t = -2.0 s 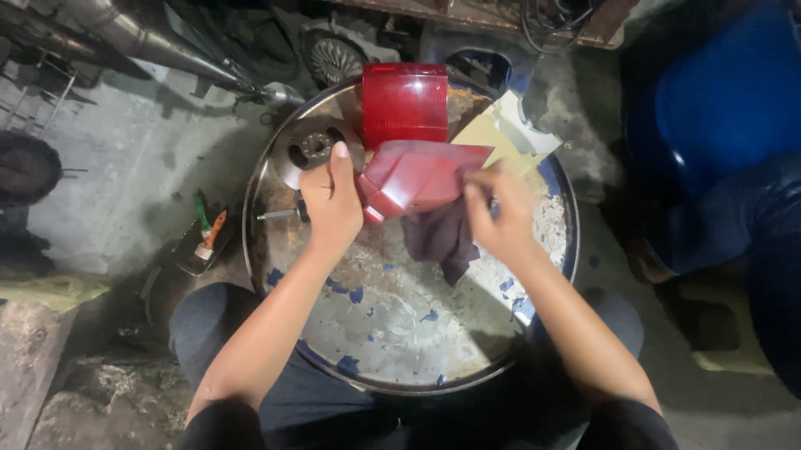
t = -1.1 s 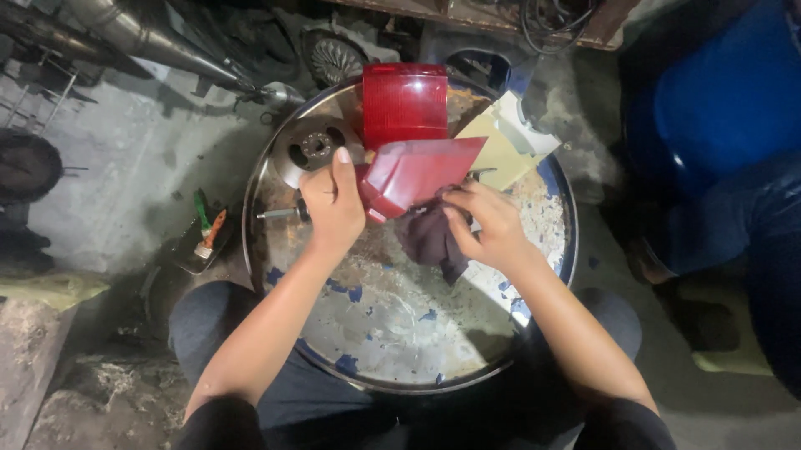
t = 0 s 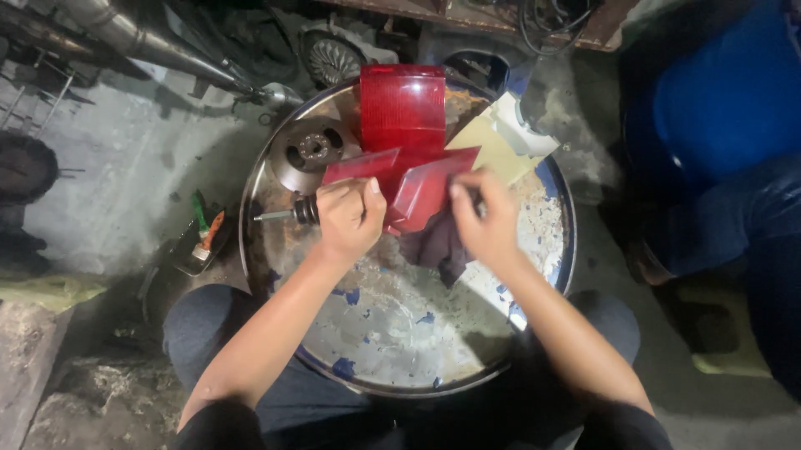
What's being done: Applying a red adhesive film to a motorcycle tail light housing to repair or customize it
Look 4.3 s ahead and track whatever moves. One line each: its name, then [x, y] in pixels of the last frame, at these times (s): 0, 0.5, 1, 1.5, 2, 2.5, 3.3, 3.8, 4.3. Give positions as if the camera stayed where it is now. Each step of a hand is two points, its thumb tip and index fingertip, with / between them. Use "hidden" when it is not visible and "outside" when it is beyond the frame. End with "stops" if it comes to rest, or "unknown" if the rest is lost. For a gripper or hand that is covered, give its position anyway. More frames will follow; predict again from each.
dark purple cloth: [439, 243] [435, 246] [437, 244] [463, 234] [459, 236] [455, 230] [455, 254] [460, 252] [459, 248]
left hand: [373, 182]/[369, 217] [383, 186]/[375, 216] [399, 190]/[380, 217] [451, 242]/[424, 225] [447, 250]/[436, 236] [432, 238]/[429, 227] [447, 250]/[425, 238] [443, 238]/[415, 225] [448, 230]/[412, 230]
right hand: [454, 184]/[453, 177] [446, 193]/[444, 184] [448, 188]/[447, 181] [467, 170]/[465, 169] [463, 167]/[460, 168] [465, 166]/[461, 165] [449, 197]/[446, 190] [446, 193]/[445, 184] [455, 177]/[456, 170]

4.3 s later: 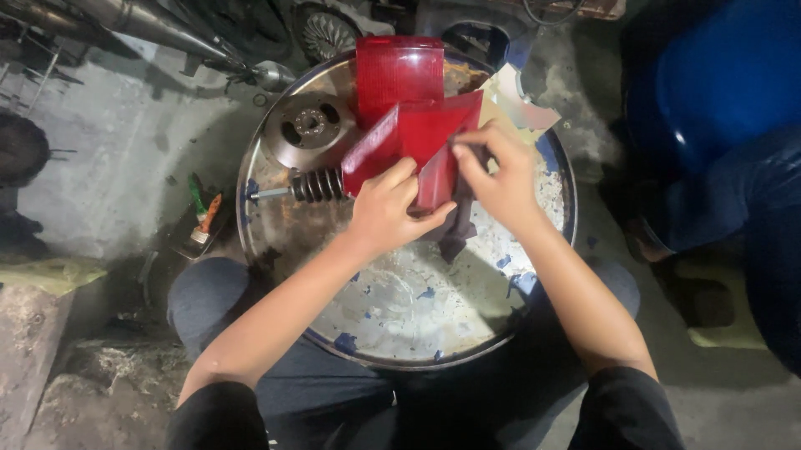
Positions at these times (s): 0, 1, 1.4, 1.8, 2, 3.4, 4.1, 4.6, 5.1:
faded red tail light lens: [416, 148] [413, 144] [411, 143] [417, 143] [415, 141] [420, 144] [425, 133] [430, 143] [433, 133]
dark purple cloth: [459, 219] [459, 213] [454, 214] [459, 212] [449, 223] [454, 221] [436, 229] [435, 233] [419, 219]
left hand: [448, 201]/[411, 201] [442, 183]/[424, 173] [431, 184]/[420, 182] [434, 195]/[423, 189] [431, 196]/[414, 188] [421, 198]/[411, 194] [412, 191]/[401, 189] [409, 190]/[404, 190] [390, 164]/[390, 173]
right hand: [455, 146]/[455, 138] [470, 135]/[471, 127] [472, 131]/[472, 124] [472, 136]/[472, 129] [441, 169]/[437, 163] [457, 159]/[457, 153] [431, 194]/[434, 185] [426, 202]/[425, 194] [418, 202]/[415, 191]

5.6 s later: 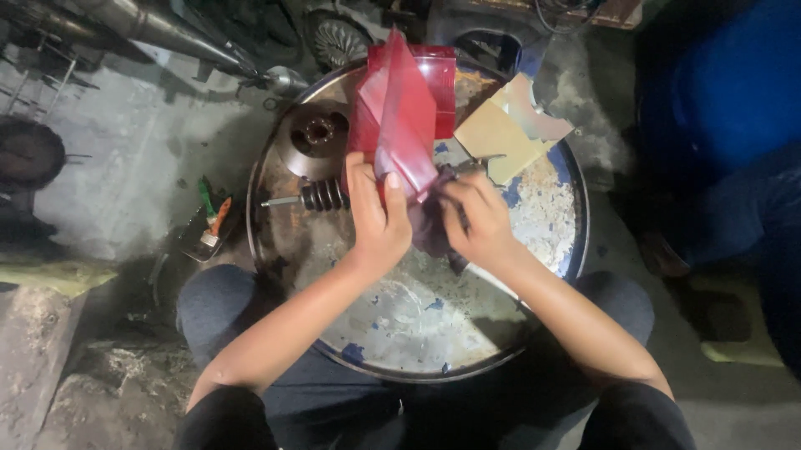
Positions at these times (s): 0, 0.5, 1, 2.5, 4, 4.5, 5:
faded red tail light lens: [398, 122] [402, 126] [405, 130] [432, 147] [409, 97] [408, 94] [400, 89]
left hand: [390, 176]/[387, 187] [392, 180]/[387, 194] [376, 164]/[382, 180] [382, 151]/[384, 179] [327, 93]/[342, 118] [324, 73]/[340, 84] [313, 92]/[326, 87]
right hand: [443, 198]/[438, 189] [433, 219]/[429, 211] [443, 218]/[437, 203] [434, 198]/[441, 190] [429, 183]/[431, 175] [429, 185]/[421, 175] [456, 171]/[453, 166]

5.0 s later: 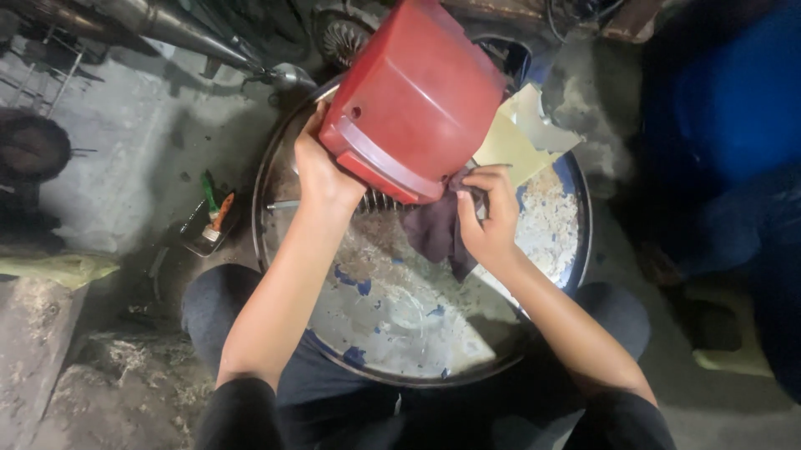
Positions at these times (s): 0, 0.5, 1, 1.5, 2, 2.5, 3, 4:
faded red tail light lens: [413, 103] [432, 113] [406, 102] [412, 112] [417, 114] [416, 111] [442, 115] [464, 158]
dark purple cloth: [437, 230] [439, 233] [436, 226] [441, 233] [440, 232] [452, 225] [450, 233] [470, 247]
left hand: [327, 103]/[340, 99] [353, 104]/[364, 118] [318, 96]/[335, 107] [330, 109]/[345, 119] [339, 110]/[355, 121] [331, 107]/[348, 110] [363, 110]/[382, 110] [478, 201]/[417, 121]
right hand: [466, 187]/[464, 181] [457, 196]/[457, 187] [456, 200]/[455, 189] [456, 189]/[455, 180] [456, 181]/[460, 175] [488, 155]/[494, 154] [503, 163]/[500, 168] [527, 175]/[521, 173]

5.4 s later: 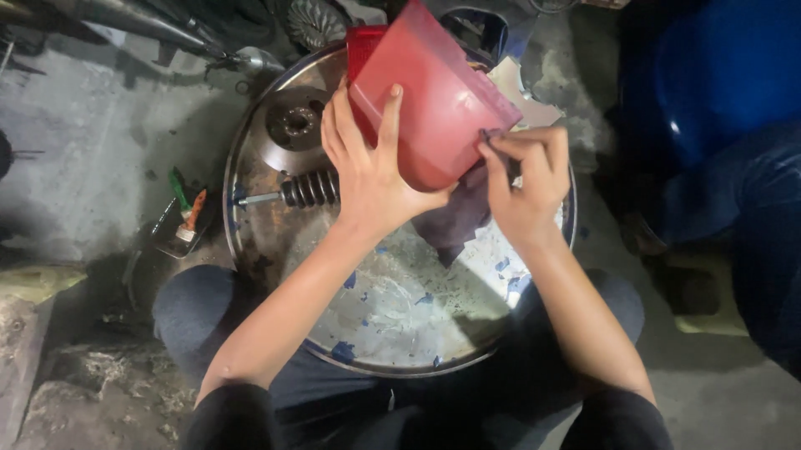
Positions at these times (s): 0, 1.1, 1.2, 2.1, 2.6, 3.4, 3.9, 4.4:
faded red tail light lens: [428, 100] [424, 106] [427, 104] [433, 109] [434, 110] [430, 111] [414, 104] [399, 100]
dark purple cloth: [457, 215] [459, 217] [448, 219] [453, 230] [457, 224] [451, 223] [479, 184] [447, 201]
left hand: [458, 175]/[395, 92] [459, 189]/[399, 97] [463, 182]/[392, 96] [470, 183]/[399, 100] [467, 199]/[405, 103] [459, 192]/[395, 103] [443, 177]/[373, 97] [431, 185]/[354, 91]
right hand: [486, 138]/[499, 143] [496, 159]/[484, 139] [469, 175]/[472, 144] [472, 166]/[470, 158] [481, 166]/[475, 153] [477, 165]/[473, 154] [543, 113]/[547, 109] [475, 146]/[475, 137]

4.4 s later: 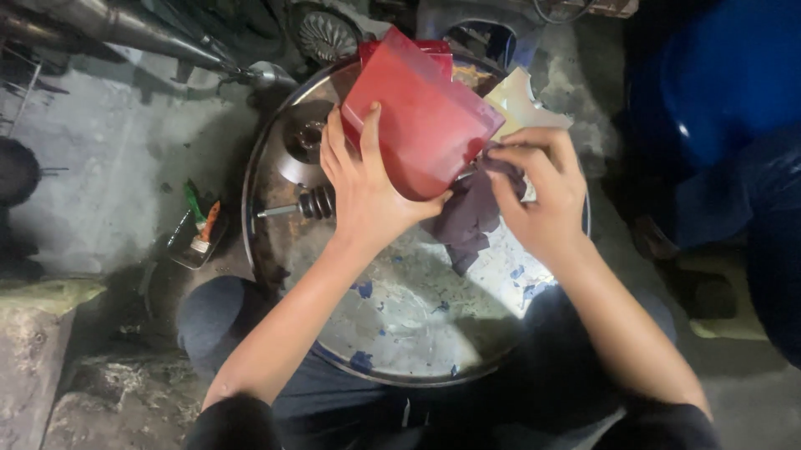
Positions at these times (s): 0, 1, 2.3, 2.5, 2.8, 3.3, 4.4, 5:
dark purple cloth: [469, 214] [462, 215] [468, 221] [462, 226] [460, 238] stops
right hand: [496, 160]/[496, 151] [485, 147]/[479, 135] [487, 155]/[484, 140] [476, 175]/[467, 161] [461, 197]/[449, 182] [449, 196]/[437, 183] stops

